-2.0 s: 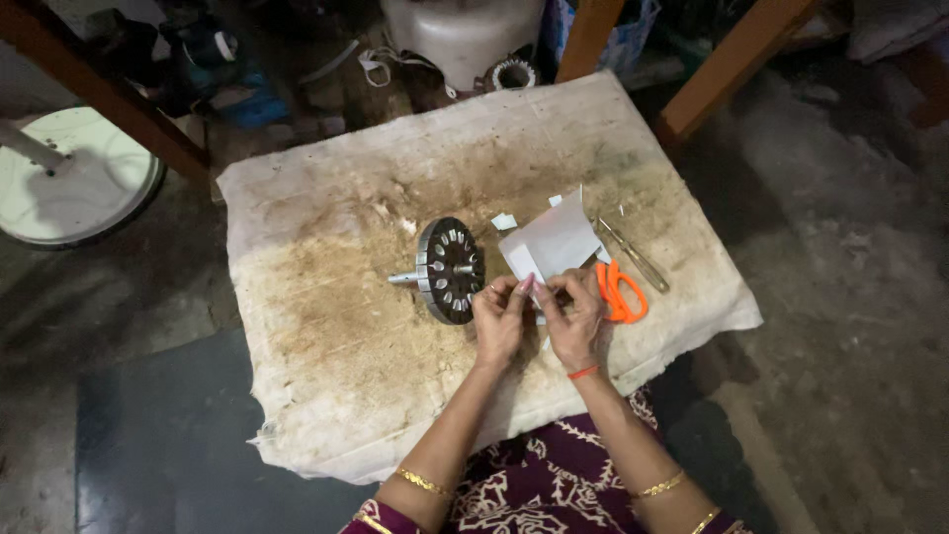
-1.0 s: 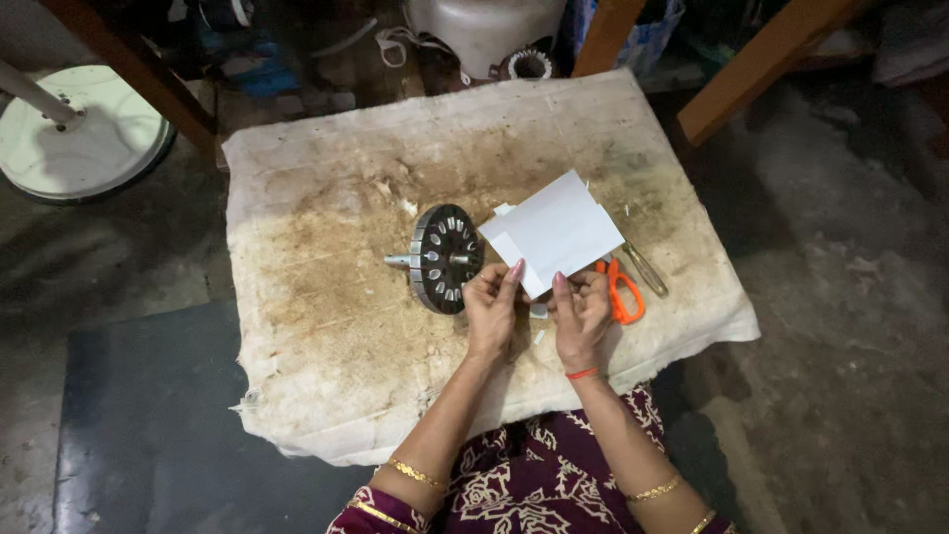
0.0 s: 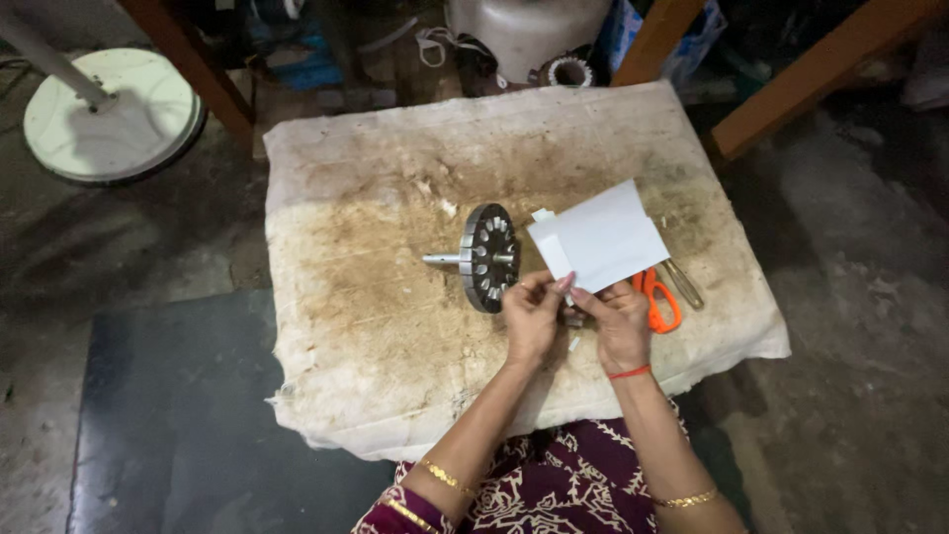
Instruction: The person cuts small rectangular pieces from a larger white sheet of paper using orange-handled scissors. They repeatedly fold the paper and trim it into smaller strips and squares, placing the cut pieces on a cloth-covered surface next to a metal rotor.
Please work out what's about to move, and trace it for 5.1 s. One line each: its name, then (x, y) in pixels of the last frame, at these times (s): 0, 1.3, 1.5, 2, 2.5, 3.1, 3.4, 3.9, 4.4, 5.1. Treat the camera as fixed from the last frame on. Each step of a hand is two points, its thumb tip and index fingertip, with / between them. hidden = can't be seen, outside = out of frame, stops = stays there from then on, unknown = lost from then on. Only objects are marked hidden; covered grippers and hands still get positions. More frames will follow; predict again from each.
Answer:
orange-handled scissors: (651, 286) (635, 281) (635, 285) (639, 299) (604, 380) (581, 332) (583, 329) (582, 330) (583, 333) (586, 342)
large white paper sheet: (599, 239) (587, 236) (591, 237) (590, 226) (547, 190) (569, 201) stops
short white paper strip: (558, 260) (535, 252) (538, 253) (533, 244) (497, 217) (518, 225) stops
left hand: (566, 278)/(566, 276) (542, 275)/(542, 277) (547, 277)/(547, 282) (540, 272)/(542, 273) (506, 242)/(509, 242) (525, 250)/(527, 251) stops
right hand: (576, 293)/(579, 279) (638, 314)/(647, 281) (629, 308)/(648, 287) (652, 325)/(654, 295) (642, 444)/(610, 384) (621, 383)/(587, 345) (626, 380)/(587, 347) (636, 376)/(579, 344) (639, 374)/(580, 347) (630, 393)/(593, 364)

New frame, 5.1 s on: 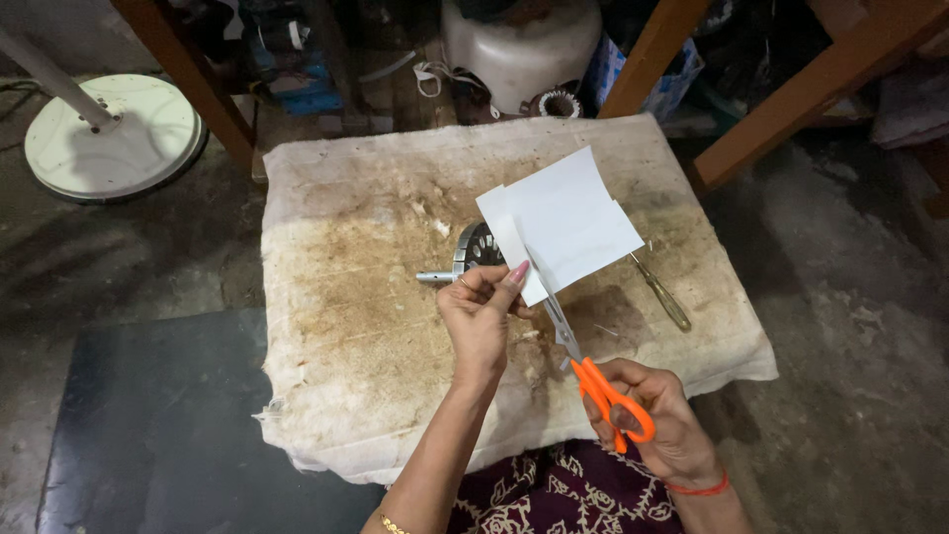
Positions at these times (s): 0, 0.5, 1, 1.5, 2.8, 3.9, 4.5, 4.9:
large white paper sheet: (560, 224) (571, 231) (574, 238) (577, 237) (592, 244) (588, 251) stops
short white paper strip: (512, 245) (517, 250) (523, 254) (527, 255) (534, 270) (557, 343) stops
left hand: (517, 271)/(521, 274) (522, 278)/(524, 280) (528, 281)/(531, 284) (531, 280)/(530, 270) (531, 280)/(537, 277) stops
right hand: (622, 408)/(584, 381) (619, 412)/(582, 371) (614, 405)/(581, 370) (609, 411)/(586, 367) (622, 403)/(589, 362) (597, 407)/(583, 363) stops

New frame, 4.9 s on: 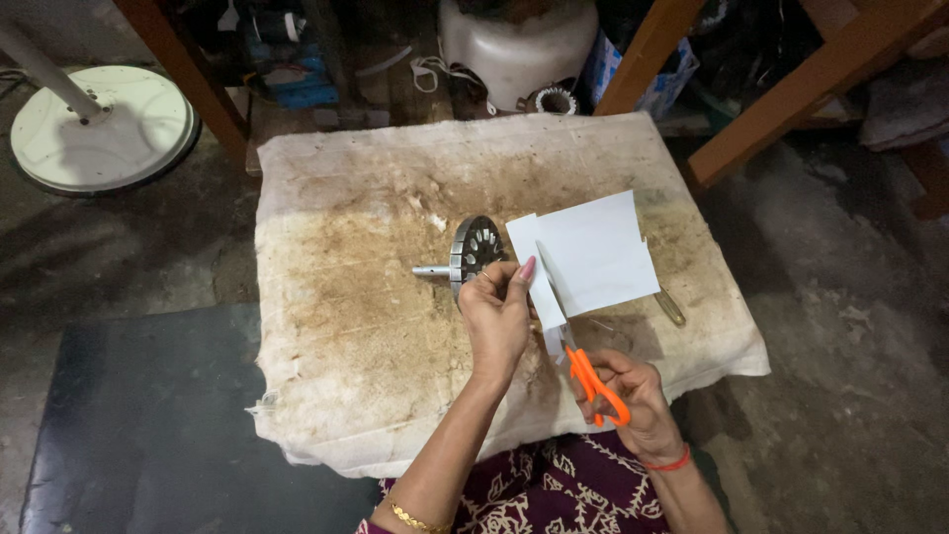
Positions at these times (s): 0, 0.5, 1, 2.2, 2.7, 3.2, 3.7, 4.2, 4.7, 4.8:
orange-handled scissors: (572, 349) (569, 345) (567, 349) (566, 348) (572, 335) (587, 283) (586, 292) (549, 339) stops
large white paper sheet: (587, 255) (588, 259) (593, 266) (587, 284) (568, 282) stops
long white paper strip: hidden hidden hidden (545, 297) (552, 302) (540, 280) (515, 276) stops
left hand: (527, 263)/(536, 274) (531, 267)/(538, 279) (521, 247)/(530, 257) (536, 267)/(540, 285) (542, 271)/(543, 288) (530, 264)/(531, 258) (504, 262)/(506, 263) (501, 265)/(503, 262) stops
right hand: (595, 403)/(575, 357) (592, 398)/(572, 356) (581, 406)/(568, 359) (576, 397)/(564, 359) (578, 368)/(568, 344) (592, 320)/(589, 300) (586, 338)/(584, 305) (553, 406)/(557, 341) (559, 390)/(553, 336) (557, 389)/(555, 333)

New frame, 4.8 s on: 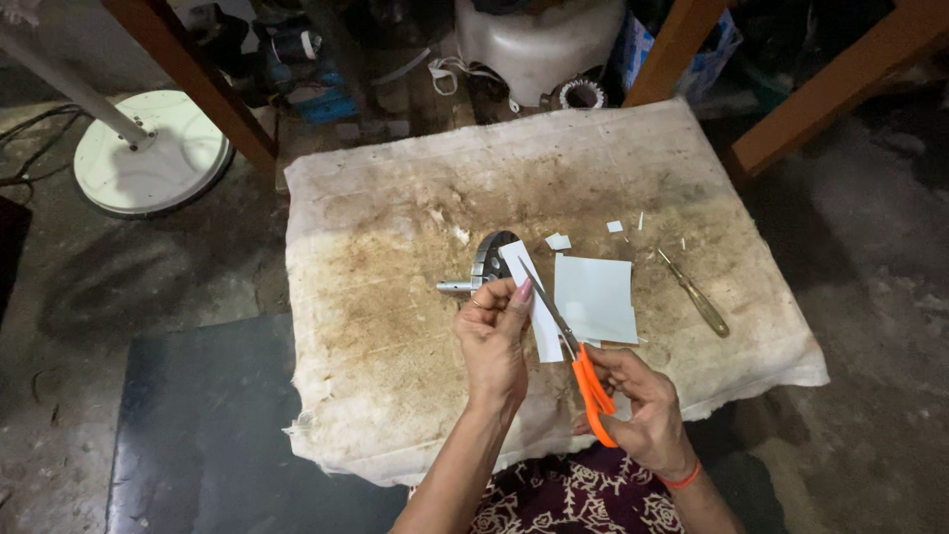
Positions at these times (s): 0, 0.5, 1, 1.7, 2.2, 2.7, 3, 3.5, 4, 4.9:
orange-handled scissors: (578, 353) (581, 353) (581, 355) (581, 352) (617, 291) (636, 262) (646, 253) (644, 254) (644, 258) (629, 266)
long white paper strip: (534, 301) (535, 300) (535, 300) (548, 306) (541, 296) (530, 292) (533, 297) (528, 323) (555, 341) (558, 343)
left hand: (527, 290)/(525, 289) (527, 287)/(528, 286) (527, 286)/(528, 286) (541, 293)/(538, 295) (527, 290)/(527, 282) (523, 292)/(505, 267) (528, 298)/(508, 269) (521, 306)/(509, 279) (553, 343)/(555, 328) (555, 344)/(558, 333)
right hand: (587, 411)/(584, 352) (592, 410)/(588, 352) (589, 411)/(590, 350) (591, 408)/(594, 352) (615, 328)/(623, 302) (622, 301)/(644, 274) (631, 296)/(657, 271) (635, 299)/(659, 274) (633, 300)/(655, 272) (609, 321)/(632, 286)

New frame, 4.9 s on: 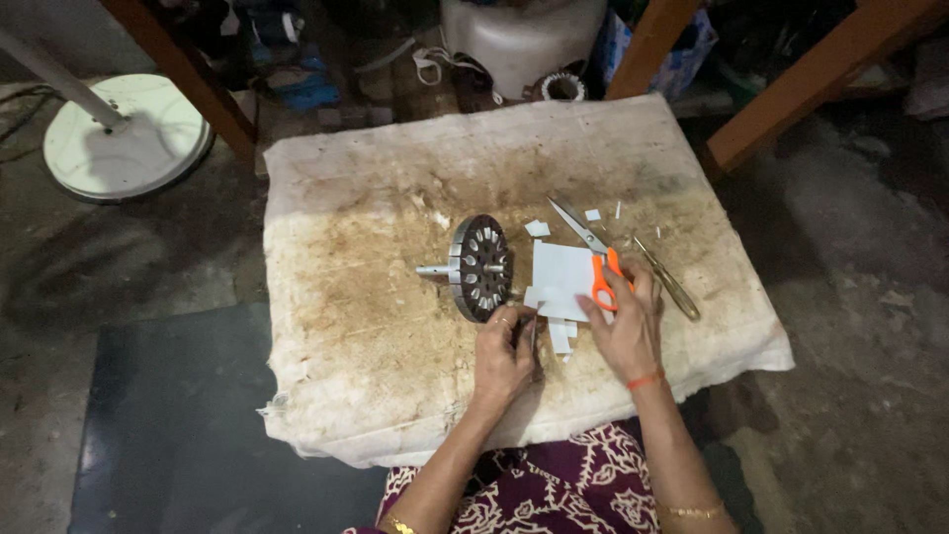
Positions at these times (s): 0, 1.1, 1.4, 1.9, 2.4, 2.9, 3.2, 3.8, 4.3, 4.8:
orange-handled scissors: (601, 249) (631, 246) stops
large white paper sheet: (565, 282) (584, 259) (604, 253) stops
long white paper strip: (531, 323) (528, 323) (528, 329) (531, 320) (562, 281) (563, 276) (562, 279) (563, 283) (574, 270) (566, 265)
small white paper scrap: (537, 228) (537, 228) (535, 228) (566, 228) hidden hidden hidden hidden hidden hidden
left hand: (528, 324)/(531, 314) (528, 326)/(528, 301) (526, 321)/(524, 303) (532, 327)/(530, 294) (558, 293)/(558, 274) (556, 286)/(541, 246) (555, 283)/(544, 251) (554, 280)/(548, 257) (568, 293)/(567, 282) (560, 295)/(553, 266)
right hand: (581, 303)/(603, 269) (560, 245)/(575, 224) (523, 236)/(541, 222) (573, 225)/(568, 218) (588, 272)/(588, 257) (576, 275)/(574, 260) (575, 277)/(576, 257) (575, 278)/(575, 262) (583, 268)/(587, 251) (577, 271)/(585, 251)

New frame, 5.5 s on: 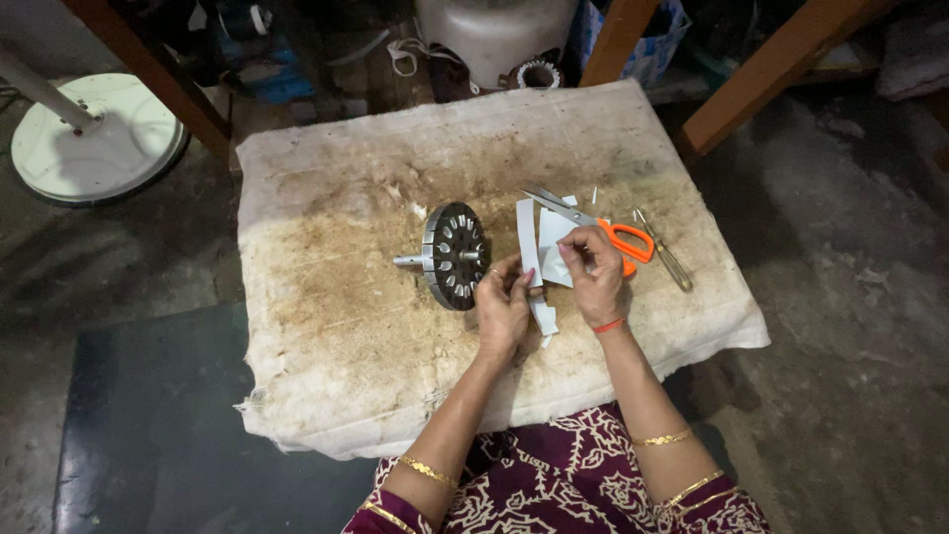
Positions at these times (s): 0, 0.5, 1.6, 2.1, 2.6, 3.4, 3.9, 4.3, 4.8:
long white paper strip: (528, 243) (536, 243) (544, 238) (538, 239) (547, 236) (549, 235) stops
left hand: (527, 274)/(526, 257) (530, 272)/(528, 256) (541, 283)/(537, 255) (539, 281)/(536, 257) (536, 277)/(537, 265) stops
right hand: (561, 248)/(563, 245) (547, 263)/(547, 258) (545, 265)/(555, 247) (548, 265)/(557, 242) (552, 263)/(562, 245) (551, 264)/(563, 247) (549, 269)/(558, 247) stops

